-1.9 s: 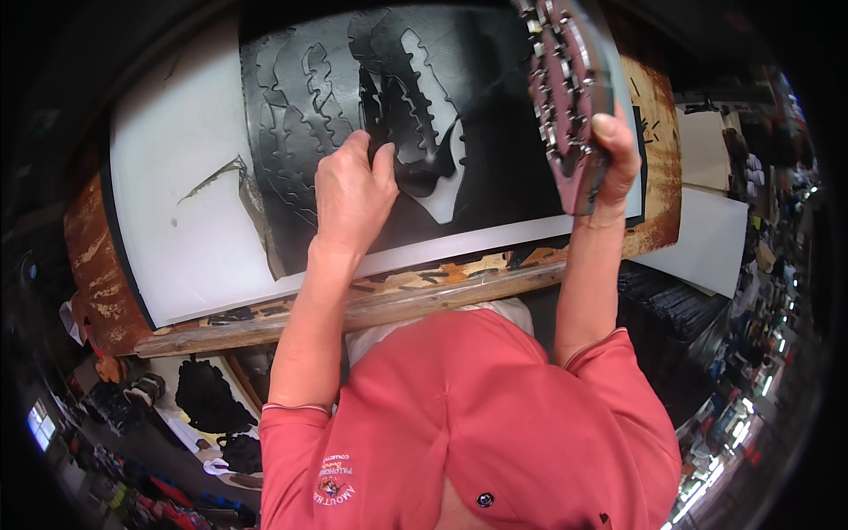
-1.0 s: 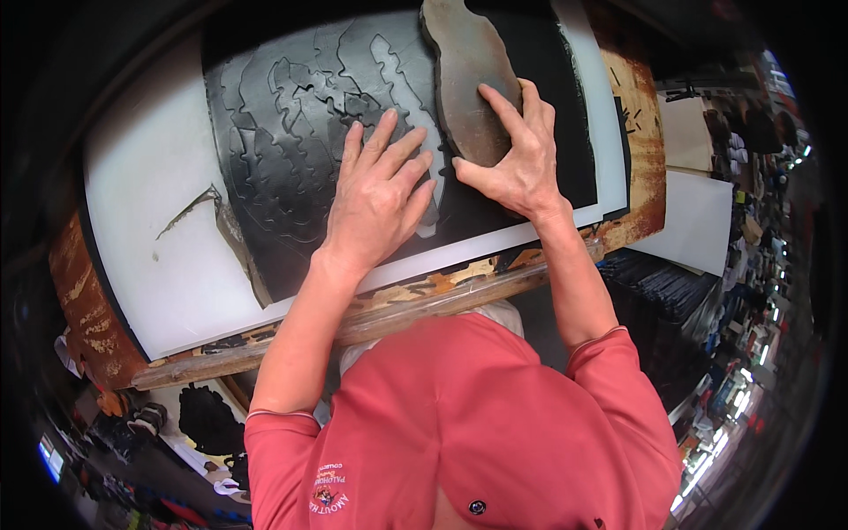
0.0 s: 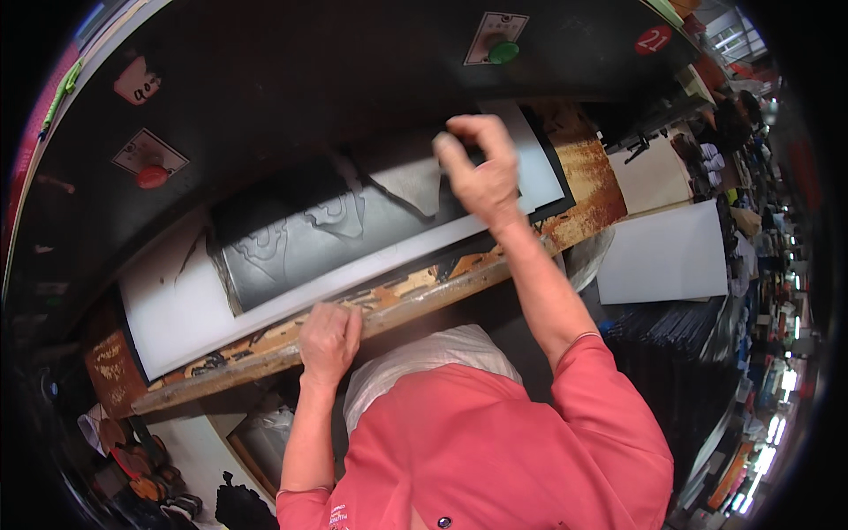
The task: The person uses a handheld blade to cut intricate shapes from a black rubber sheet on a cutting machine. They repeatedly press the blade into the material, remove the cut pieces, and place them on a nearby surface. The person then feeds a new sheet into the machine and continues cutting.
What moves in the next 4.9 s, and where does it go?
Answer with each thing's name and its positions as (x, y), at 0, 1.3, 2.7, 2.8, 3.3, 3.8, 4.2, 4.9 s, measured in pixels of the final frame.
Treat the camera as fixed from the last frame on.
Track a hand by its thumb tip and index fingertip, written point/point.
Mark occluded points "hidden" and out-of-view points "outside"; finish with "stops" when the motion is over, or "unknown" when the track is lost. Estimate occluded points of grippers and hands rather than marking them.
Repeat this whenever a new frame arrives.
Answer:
sole-shaped metal cutting die: (404, 172) hidden (416, 137) (423, 141) (469, 135) (549, 93) (490, 145) (488, 140)
rusty sliding press table with white cutting board: (364, 276) (397, 241) (405, 299) stops
left hand: (356, 310)/(347, 322) (348, 280)/(335, 301) (410, 184)/(382, 144) (423, 191)/(391, 144) (426, 199)/(394, 172) (418, 187)/(385, 152) (431, 188)/(427, 149) (386, 162)/(387, 134)
right hand: (436, 142)/(448, 123) (484, 233)/(483, 238) (414, 173)/(425, 129) (419, 167)/(429, 128) (486, 138)/(467, 114) (549, 102)/(546, 74) (483, 200)/(506, 146) (526, 141)/(509, 102)

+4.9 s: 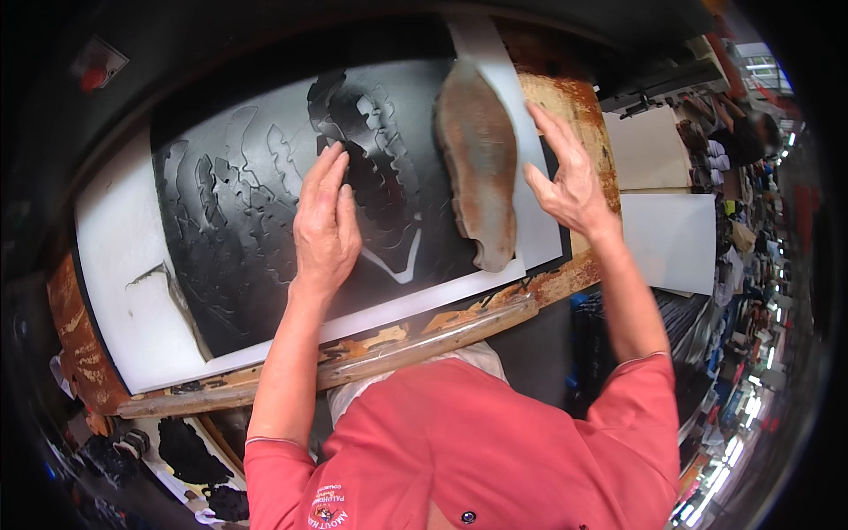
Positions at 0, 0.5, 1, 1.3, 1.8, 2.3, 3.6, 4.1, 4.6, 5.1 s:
sole-shaped metal cutting die: (478, 162) (473, 147) (437, 130) (436, 135) (421, 143) (435, 154) hidden hidden (472, 153) (472, 153)
rusty sliding press table with white cutting board: (364, 318) (364, 318) (364, 318) (364, 318) (364, 318) (364, 318) (378, 267) (379, 261) (335, 273) (325, 307)
left hand: (344, 189)/(346, 155) (393, 184)/(386, 146) (383, 182)/(378, 140) (375, 182)/(374, 140) (353, 186)/(365, 143) (358, 325)/(365, 310) (380, 316)/(370, 326) (384, 308)/(371, 317) (393, 309)/(377, 318) (387, 331)/(377, 341)
right hand: (527, 168)/(515, 115) (454, 176)/(489, 119) (423, 162)/(450, 106) (446, 192)/(486, 148) (433, 209)/(471, 165) (450, 230)/(481, 182) (546, 230)/(545, 224) (500, 260)/(502, 265) (503, 263)/(504, 265) (480, 222)/(502, 192)

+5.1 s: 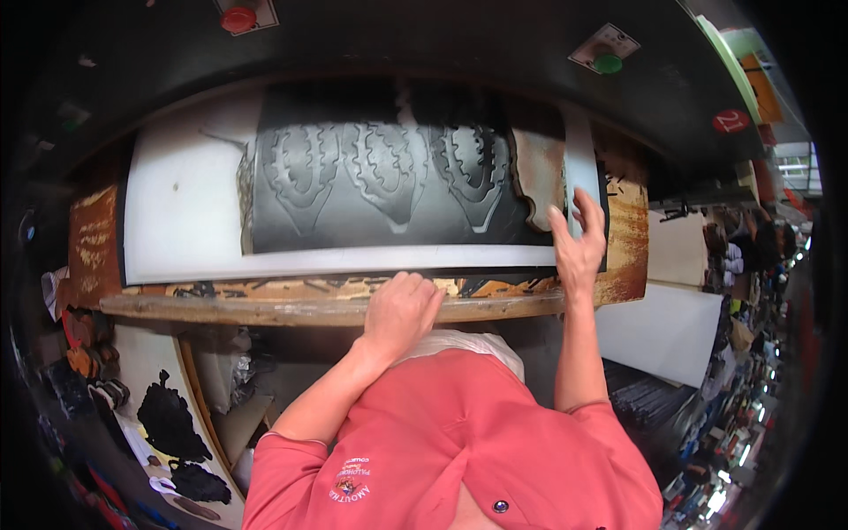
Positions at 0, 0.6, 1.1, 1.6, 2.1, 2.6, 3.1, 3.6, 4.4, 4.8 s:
sole-shaped metal cutting die: (538, 170) (537, 150) (563, 156) (573, 155) (608, 203) (613, 212) stops
rusty sliding press table with white cutting board: (378, 260) (328, 272) stops
black rubber sole-shaped cutout: hidden hidden (546, 162) (532, 123) (522, 121) (549, 132) (556, 147) (547, 149) (663, 93) hidden
bunch of jagged black rubber cutouts: (302, 170) (302, 170) (302, 170) (302, 170) (302, 170) (302, 170) (302, 170) (302, 170) (302, 170) (335, 156)
left hand: (440, 293)/(427, 300) (502, 141)/(503, 119) (529, 120)/(514, 107) (510, 66)/(528, 81) (492, 76)/(505, 98) (541, 112)/(545, 123) (533, 129)/(531, 127) (514, 131)/(512, 125) (390, 162)/(379, 144) (262, 220)/(247, 212)
right hand: (550, 214)/(570, 195) (513, 149)/(553, 124) (575, 152)/(571, 128) (589, 164)/(578, 133) (598, 212)/(623, 191) (549, 123)/(545, 107) (592, 140)/(593, 120) (564, 140)/(561, 135) (670, 92)/(658, 79) (330, 180)/(306, 160)

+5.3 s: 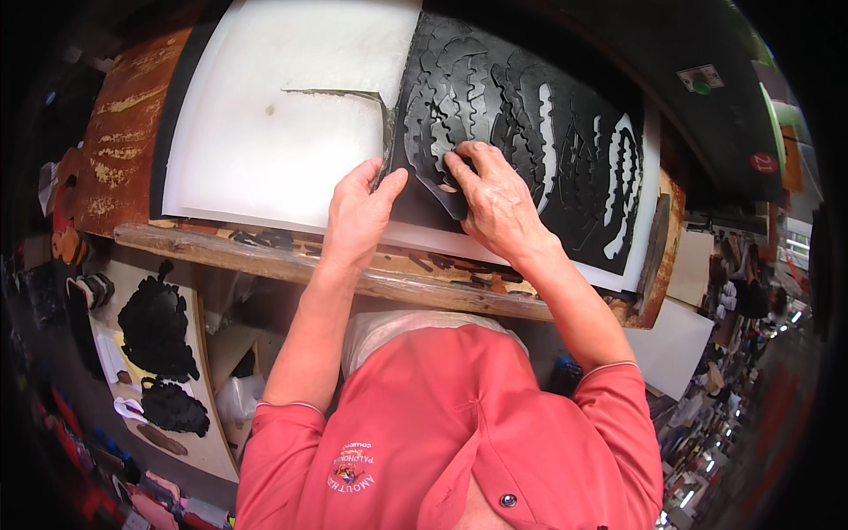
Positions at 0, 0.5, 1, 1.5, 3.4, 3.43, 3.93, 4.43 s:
bunch of jagged black rubber cutouts: (445, 132) (438, 119) (453, 115) (507, 108) (460, 107) (461, 106) (581, 91) (580, 121)
notched black rubber strip: hidden hidden hidden hidden (412, 89) (413, 88) (386, 112) (439, 146)
left hand: (404, 169)/(402, 160) (409, 159)/(415, 148) (428, 157)/(411, 138) (430, 152)/(406, 128) (437, 119)/(439, 126) (437, 119)/(439, 127) (396, 124)/(395, 127) (422, 156)/(398, 112)
right hand: (466, 191)/(449, 156) (443, 172)/(442, 143) (474, 145)/(471, 142) (532, 109)/(528, 113) (472, 121)/(458, 134) (475, 121)/(459, 135) (627, 95)/(621, 96) (614, 175)/(615, 171)

